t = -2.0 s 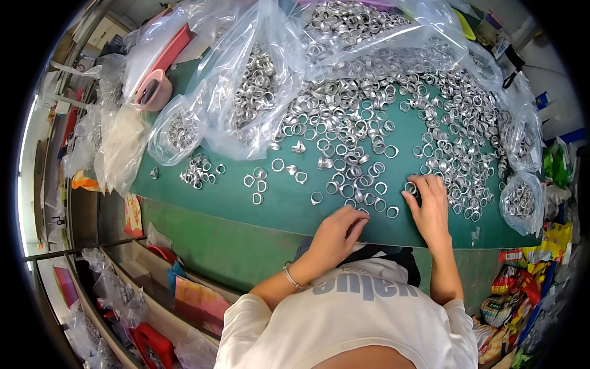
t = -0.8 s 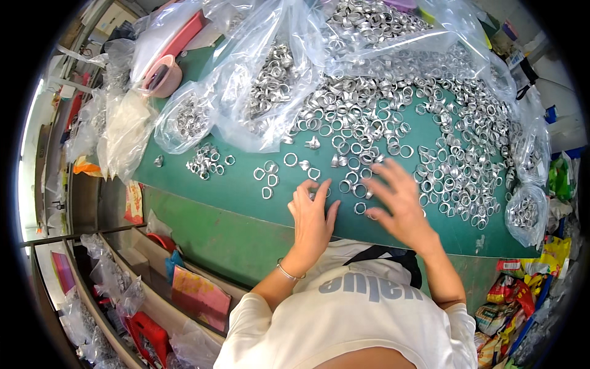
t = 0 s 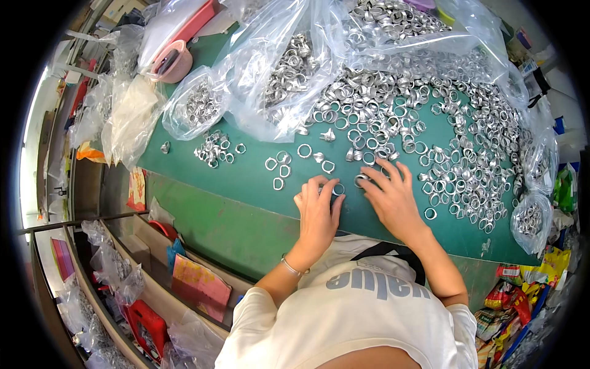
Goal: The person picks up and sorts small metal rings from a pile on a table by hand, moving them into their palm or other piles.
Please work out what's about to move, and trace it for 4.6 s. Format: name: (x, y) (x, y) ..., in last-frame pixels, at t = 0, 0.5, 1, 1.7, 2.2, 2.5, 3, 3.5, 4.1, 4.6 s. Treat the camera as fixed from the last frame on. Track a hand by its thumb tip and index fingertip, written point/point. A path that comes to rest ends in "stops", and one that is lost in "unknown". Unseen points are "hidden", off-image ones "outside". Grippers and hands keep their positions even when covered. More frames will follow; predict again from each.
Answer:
bunch of silver rings: hidden hidden (365, 203) (370, 209) (357, 202) (358, 202) (358, 202) (357, 199) (352, 206) (352, 206)
left hand: (339, 199)/(336, 179) (344, 198)/(342, 174) (349, 207)/(357, 191) (374, 223)/(375, 203) (360, 215)/(360, 193) (366, 217)/(357, 186) (362, 202)/(357, 178) (345, 196)/(358, 185) (345, 196)/(354, 186) (338, 193)/(343, 174)
right hand: (371, 194)/(364, 180) (376, 190)/(377, 180) (391, 208)/(395, 196) (419, 192)/(423, 177) (392, 182)/(395, 175) (373, 190)/(372, 181) (397, 175)/(397, 162) (418, 176)/(414, 163) (378, 177)/(373, 162) (374, 184)/(365, 168)

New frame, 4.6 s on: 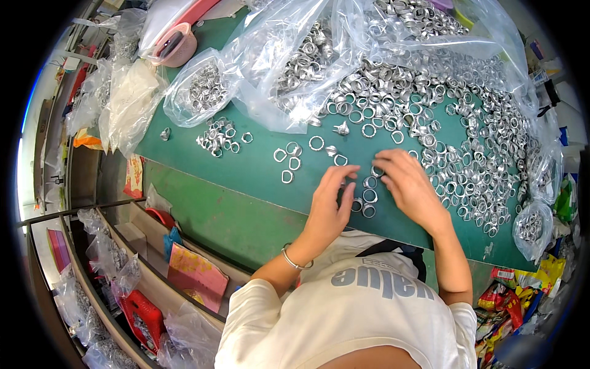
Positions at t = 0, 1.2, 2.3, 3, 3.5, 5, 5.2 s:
bunch of round-faced silver rings: hidden hidden (347, 199) hidden hidden (245, 184) (253, 183)
silver signet ring: hidden (387, 151) (419, 186) stops
left hand: (349, 189)/(356, 169) (350, 204)/(351, 189) (330, 177)/(359, 174) (301, 172)/(276, 149) (286, 175)/(267, 151) (258, 179)/(249, 162) (271, 180)/(259, 159)
right hand: (386, 181)/(379, 164) (390, 148)/(392, 143) (363, 203)/(361, 192) (372, 211)/(368, 191) (378, 194)/(376, 179) (275, 197)/(265, 174) (295, 204)/(287, 183)

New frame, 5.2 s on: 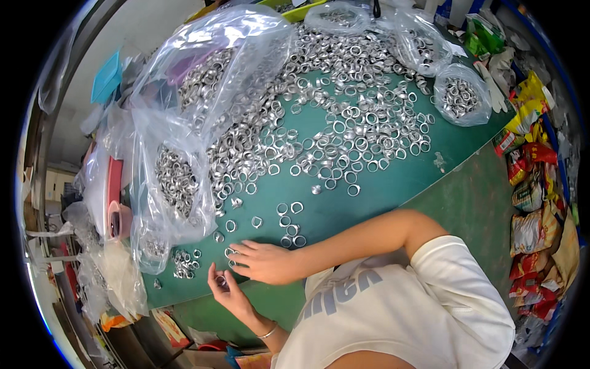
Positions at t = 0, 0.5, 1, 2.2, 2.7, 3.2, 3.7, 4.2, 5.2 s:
bunch of round-faced silver rings: (221, 280) (244, 263) (276, 239) (335, 154) (319, 156) (307, 159) (312, 142) (320, 137) (368, 70)
left hand: (230, 270)/(214, 263) (244, 256)/(223, 251) (244, 241)/(264, 214) (542, 304)/(561, 277) (447, 276)/(451, 239) (400, 264)/(389, 230) (296, 210)/(285, 186) (265, 238)/(257, 220) (236, 264)/(228, 259)
right hand: (257, 273)/(239, 265) (302, 232)/(290, 225) (287, 204)/(271, 208) (340, 141)/(319, 137) (324, 142)/(307, 136) (310, 146)/(295, 140) (315, 149)/(296, 128) (320, 150)/(299, 118) (361, 71)/(356, 54)

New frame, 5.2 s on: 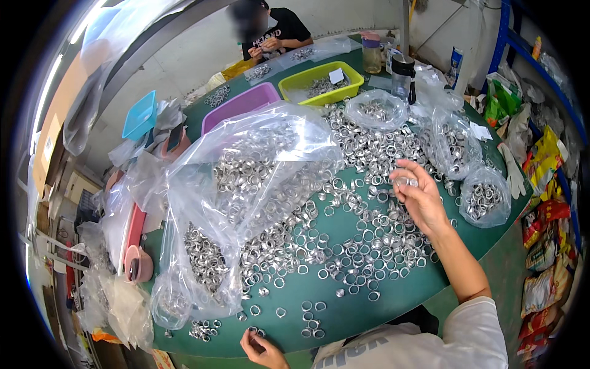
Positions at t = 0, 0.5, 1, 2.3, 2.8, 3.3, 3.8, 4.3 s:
bunch of angular silver rings: (255, 333) (255, 333) (255, 333) (262, 333) (322, 350) (334, 345) (332, 352) hidden
left hand: (254, 337)/(247, 331) (255, 338)/(248, 332) (257, 337)/(251, 334) (285, 343)/(301, 338) (316, 340)/(328, 335) (329, 335)/(350, 326) (332, 338)/(345, 336) (339, 327)/(349, 324)
right hand: (400, 185)/(397, 163) (394, 187)/(395, 155) (393, 141)/(387, 143) (277, 347)/(257, 333) (325, 338)/(308, 335) (344, 313)/(333, 308) (336, 317)/(325, 311) (350, 303)/(327, 305)

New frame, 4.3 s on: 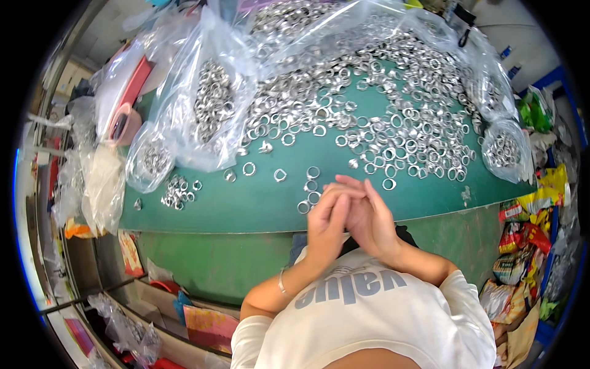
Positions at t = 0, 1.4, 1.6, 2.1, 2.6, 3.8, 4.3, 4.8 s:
thin silver ring: hidden hidden hidden hidden hidden (447, 164) (274, 214) (224, 181)
left hand: (352, 204)/(362, 205) (385, 220)/(403, 227) (389, 222)/(402, 228) (383, 220)/(399, 225) (394, 228)/(406, 229) (395, 227)/(403, 226) (396, 215)/(397, 222) (389, 216)/(395, 219)
right hand: (368, 181)/(339, 178) (401, 228)/(404, 215) (401, 190)/(408, 176) (432, 196)/(440, 181) (442, 201)/(453, 184) (448, 171)/(454, 167) (283, 218)/(280, 210) (230, 184)/(222, 177)

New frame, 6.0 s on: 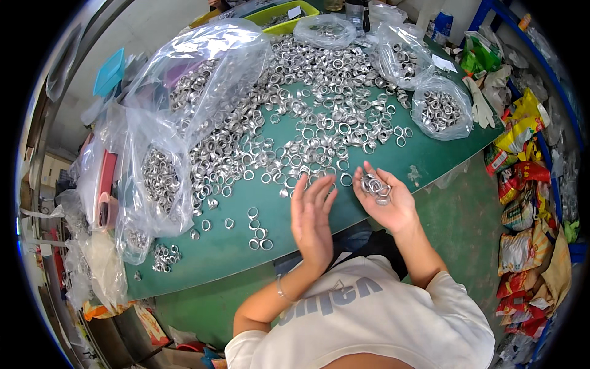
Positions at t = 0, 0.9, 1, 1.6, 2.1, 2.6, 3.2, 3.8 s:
angular silver ring: (229, 223) (229, 223) (229, 223) (227, 223) (276, 200) (277, 201) hidden hidden
bunch of silver rings: (258, 232) (258, 232) (262, 235) (301, 266) (305, 266) (317, 270) (314, 267) (313, 266)
left hand: (307, 203)/(304, 174) (289, 252)/(313, 247) (287, 249)/(313, 243) (298, 253)/(305, 249) (302, 251)/(313, 248) (313, 254)/(325, 250) (309, 251)/(322, 247) (308, 250)/(322, 246)
right hand: (381, 168)/(367, 162) (274, 247)/(251, 221) (263, 243)/(243, 222) (249, 234)/(233, 226) (279, 207)/(271, 201) (282, 204)/(280, 199) (258, 172)/(258, 166) (268, 165)/(265, 163)

